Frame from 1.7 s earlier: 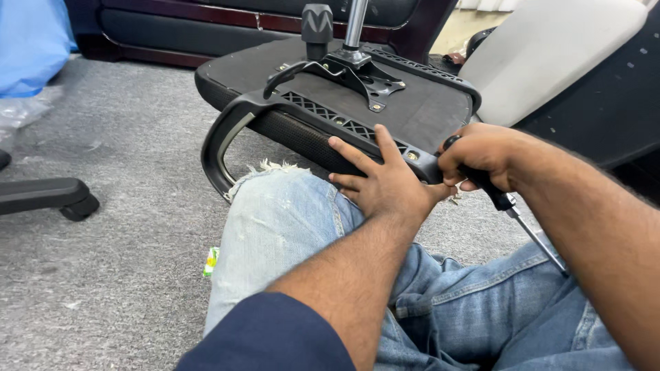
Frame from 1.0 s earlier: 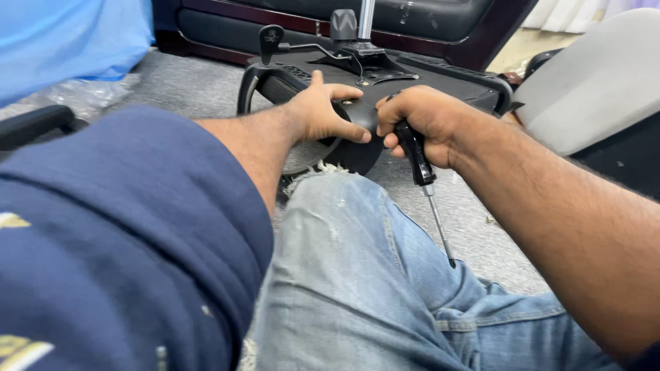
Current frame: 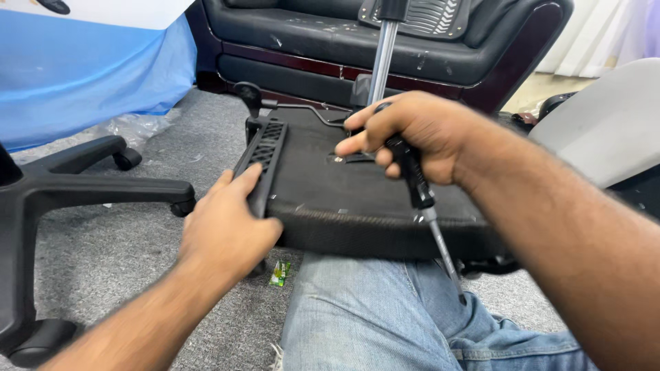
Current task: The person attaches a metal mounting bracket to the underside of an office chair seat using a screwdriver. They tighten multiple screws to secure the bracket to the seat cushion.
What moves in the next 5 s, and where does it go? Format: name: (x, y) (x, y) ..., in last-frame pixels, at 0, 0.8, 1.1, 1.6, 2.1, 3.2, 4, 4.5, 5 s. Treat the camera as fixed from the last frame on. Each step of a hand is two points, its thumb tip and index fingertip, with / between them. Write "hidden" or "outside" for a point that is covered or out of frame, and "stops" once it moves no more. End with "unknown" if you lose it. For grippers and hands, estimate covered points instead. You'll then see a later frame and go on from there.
black-handled screwdriver: (423, 200) (412, 102) (369, 111) (365, 121) (358, 121) (352, 124) (457, 91) (437, 164) (431, 170)
black office chair seat with bracket and gas lift: (376, 160) (387, 189) (387, 189) (387, 189) (387, 189) (387, 189) (384, 186) (374, 187) (375, 193)
left hand: (269, 224)/(252, 160) (297, 216)/(290, 199) (370, 153)/(375, 148) (365, 154)/(370, 156) (361, 156)/(366, 160) (351, 158)/(360, 168) (395, 165)/(370, 147) (352, 164)/(334, 147) (347, 177)/(327, 153)
right hand: (372, 144)/(350, 126) outside outside/(367, 2) (356, 10)/(362, 20) (361, 60)/(360, 8) (349, 103)/(352, 21) (448, 107)/(452, 81) (419, 163)/(423, 170) (421, 174)/(437, 170)

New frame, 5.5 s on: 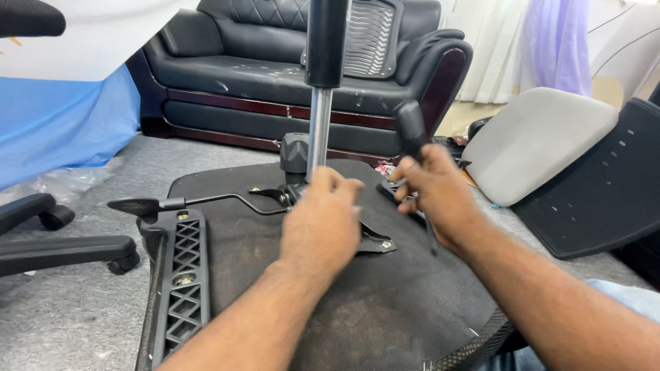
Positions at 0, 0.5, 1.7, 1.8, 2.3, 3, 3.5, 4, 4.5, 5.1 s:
black-handled screwdriver: (419, 165) (411, 158) (412, 178) (413, 178) (421, 177) (418, 179) (410, 182) (396, 185) (407, 178) (415, 181)
left hand: (350, 212)/(352, 193) (399, 232)/(391, 228) (399, 235)/(392, 239) (399, 234)/(393, 239) (390, 242)/(394, 242) (386, 239)/(391, 237) (387, 239)/(389, 240) (401, 236)/(386, 240) (407, 240)/(391, 244) (402, 235)/(390, 241)
right hand: (405, 161)/(407, 155) (410, 149)/(399, 141) (402, 211)/(394, 207) (402, 210)/(394, 207) (409, 209)/(399, 205) (403, 211)/(398, 209) (398, 216)/(395, 210) (388, 218)/(398, 220) (399, 214)/(391, 214) (393, 217)/(399, 219)

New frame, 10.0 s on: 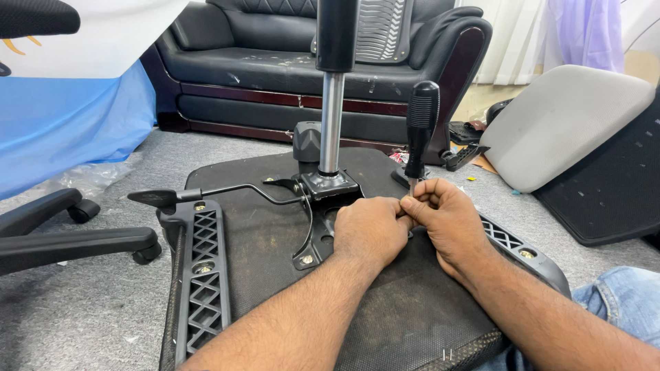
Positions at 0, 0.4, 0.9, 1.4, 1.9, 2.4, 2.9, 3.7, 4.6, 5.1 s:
left hand: (417, 218)/(401, 224) (416, 221)/(405, 227) (414, 214)/(405, 220) (413, 221)/(395, 219) (410, 231)/(394, 220) (408, 236)/(393, 232) (409, 224)/(395, 222) (420, 230)/(401, 225) (413, 226)/(401, 226) (407, 223)/(401, 226)
right hand: (405, 201)/(409, 198) (410, 197)/(402, 195) (408, 197)/(405, 193) (397, 200)/(402, 200) (396, 203)/(405, 205) (402, 206)/(391, 196) (399, 209)/(403, 207) (410, 199)/(405, 198) (411, 202)/(409, 198) (414, 197)/(402, 191)

